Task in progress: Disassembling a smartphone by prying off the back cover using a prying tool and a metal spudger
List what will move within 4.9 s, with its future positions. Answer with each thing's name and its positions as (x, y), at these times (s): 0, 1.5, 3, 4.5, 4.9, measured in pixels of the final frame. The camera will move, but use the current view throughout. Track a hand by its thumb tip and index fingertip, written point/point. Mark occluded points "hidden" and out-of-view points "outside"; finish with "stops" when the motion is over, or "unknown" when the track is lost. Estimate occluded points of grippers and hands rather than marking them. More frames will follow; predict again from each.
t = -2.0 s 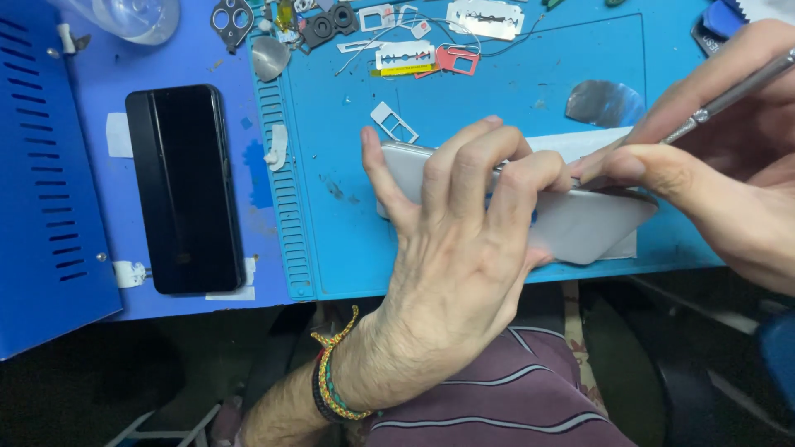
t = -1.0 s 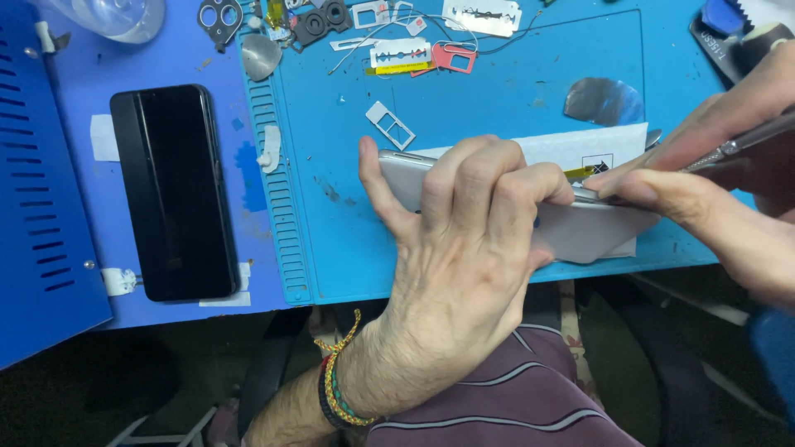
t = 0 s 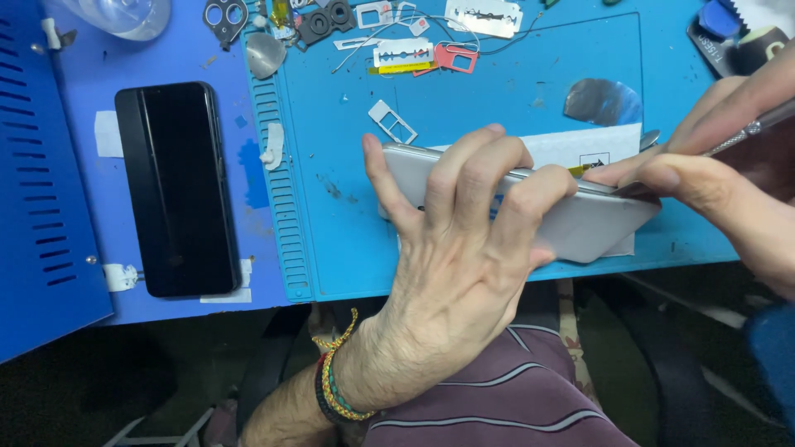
silver smartphone: (515, 202) (515, 201) (519, 206) (521, 221) (524, 220)
metal spudger: (735, 137) (721, 122) (716, 133) (713, 251) (722, 248)
left hand: (542, 266)/(557, 183) (574, 261)/(611, 177) (579, 264)/(614, 186) (606, 214)/(589, 219) (584, 204)/(593, 221)
right hand: (647, 154)/(607, 169) (635, 160)/(671, 126) (628, 170)/(664, 145) (675, 233)/(627, 238) (751, 251)/(685, 239)

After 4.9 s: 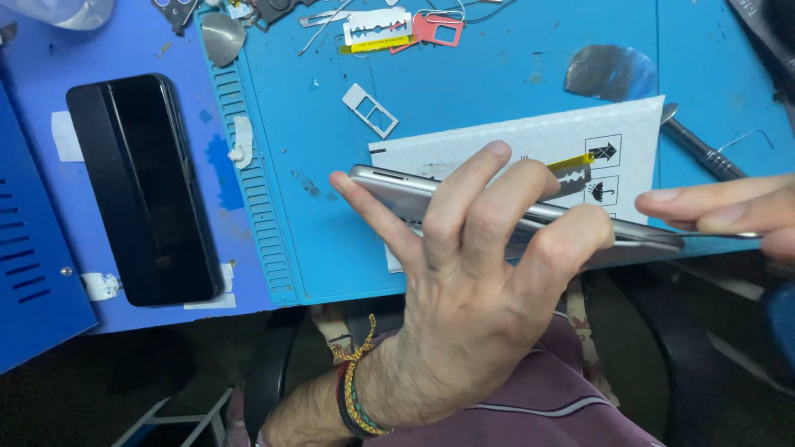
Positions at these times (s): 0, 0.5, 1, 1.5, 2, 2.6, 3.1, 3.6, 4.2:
metal spudger: (745, 235) (734, 267) (733, 248) (742, 242) (742, 227) (759, 211) (751, 206) (776, 180) (793, 141)
left hand: (587, 200)/(595, 224) (558, 201)/(587, 230) (566, 193)/(588, 225) (591, 200)/(587, 224) (598, 204)/(591, 221) (600, 222)/(582, 218) (592, 223)/(582, 216) (565, 231)/(585, 214) (570, 256)/(587, 210)
right hand: (779, 239)/(703, 225) (738, 284)/(678, 246) (734, 238)/(689, 239) (691, 238)/(651, 240) (698, 235)/(683, 217) (697, 199)/(666, 210) (705, 210)/(696, 192) (663, 178)/(626, 185) (642, 174)/(712, 161)

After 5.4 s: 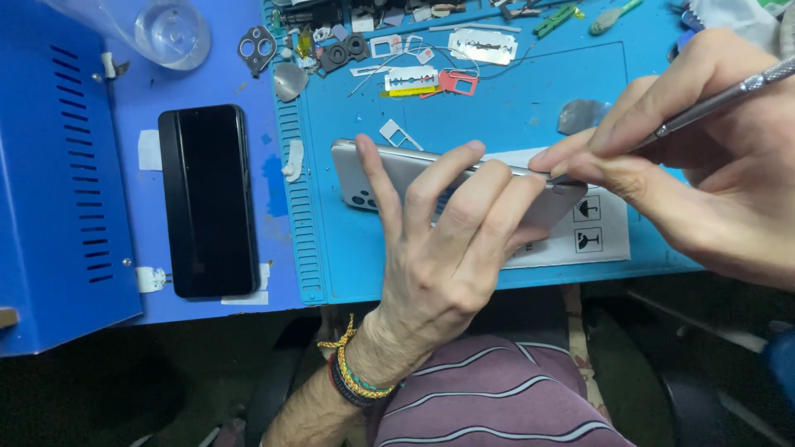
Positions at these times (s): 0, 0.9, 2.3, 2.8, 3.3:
silver smartphone: (460, 186) (462, 189) (457, 208) stops
metal spudger: (671, 127) (668, 166) hidden hidden hidden
left hand: (553, 218)/(532, 173) (545, 225)/(528, 171) (529, 189)/(535, 209) (525, 186)/(531, 203) (530, 186)/(541, 198)
right hand: (567, 157)/(608, 134) (665, 147)/(614, 164) unknown

